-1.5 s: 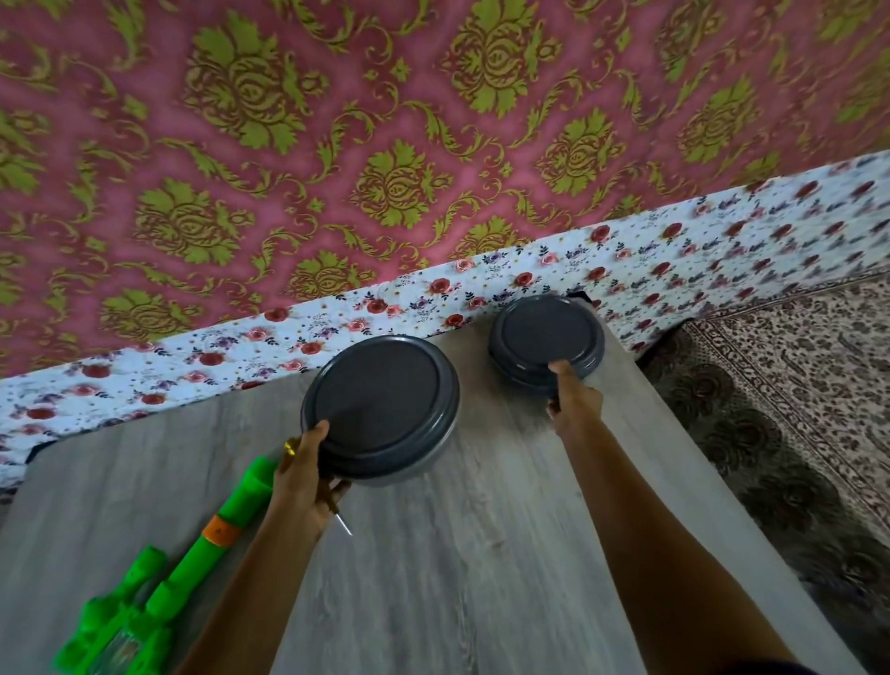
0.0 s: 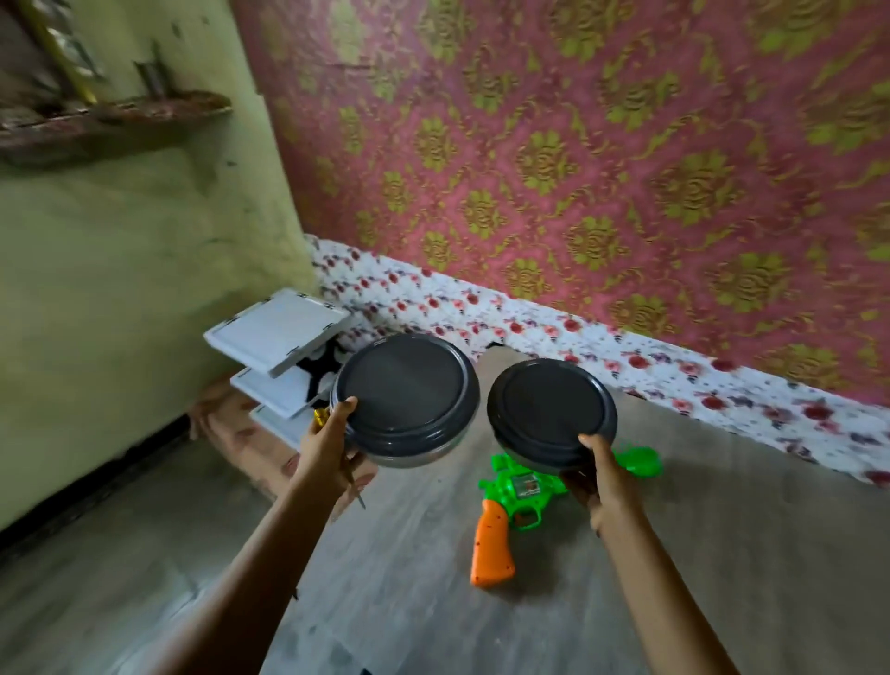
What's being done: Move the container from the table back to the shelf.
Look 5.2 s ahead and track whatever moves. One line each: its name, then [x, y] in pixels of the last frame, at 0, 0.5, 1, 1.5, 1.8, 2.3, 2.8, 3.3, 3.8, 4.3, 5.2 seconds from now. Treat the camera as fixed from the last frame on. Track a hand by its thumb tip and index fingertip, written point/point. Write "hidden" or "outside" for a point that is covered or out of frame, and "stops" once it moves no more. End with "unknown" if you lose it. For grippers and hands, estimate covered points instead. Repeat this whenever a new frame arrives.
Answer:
large round grey container: [406, 398] [264, 365] [128, 330] [154, 308] [166, 297] [162, 295] [100, 332] [175, 373] [210, 368] [239, 364] [239, 364]
small round grey container: [551, 415] [420, 379] [287, 344] [285, 327] [289, 321] [278, 316] stops
yellow-handled screwdriver: [328, 434] [212, 397] [86, 361] [112, 337] [126, 327] [129, 321] [95, 358] [170, 391] [202, 384] [229, 379] [223, 316]
left hand: [358, 402]/[352, 409] [242, 378]/[237, 383] [114, 345]/[119, 353] [135, 323]/[138, 331] [150, 316]/[151, 322] [152, 314]/[155, 316] [119, 348]/[123, 347] [190, 379]/[191, 384] unknown
right hand: [575, 436]/[573, 445] [418, 393]/[424, 401] [267, 345]/[284, 352] [272, 322]/[282, 334] [280, 312]/[285, 325] [273, 312]/[264, 320] [150, 368]/[160, 365] [205, 404]/[211, 412] unknown

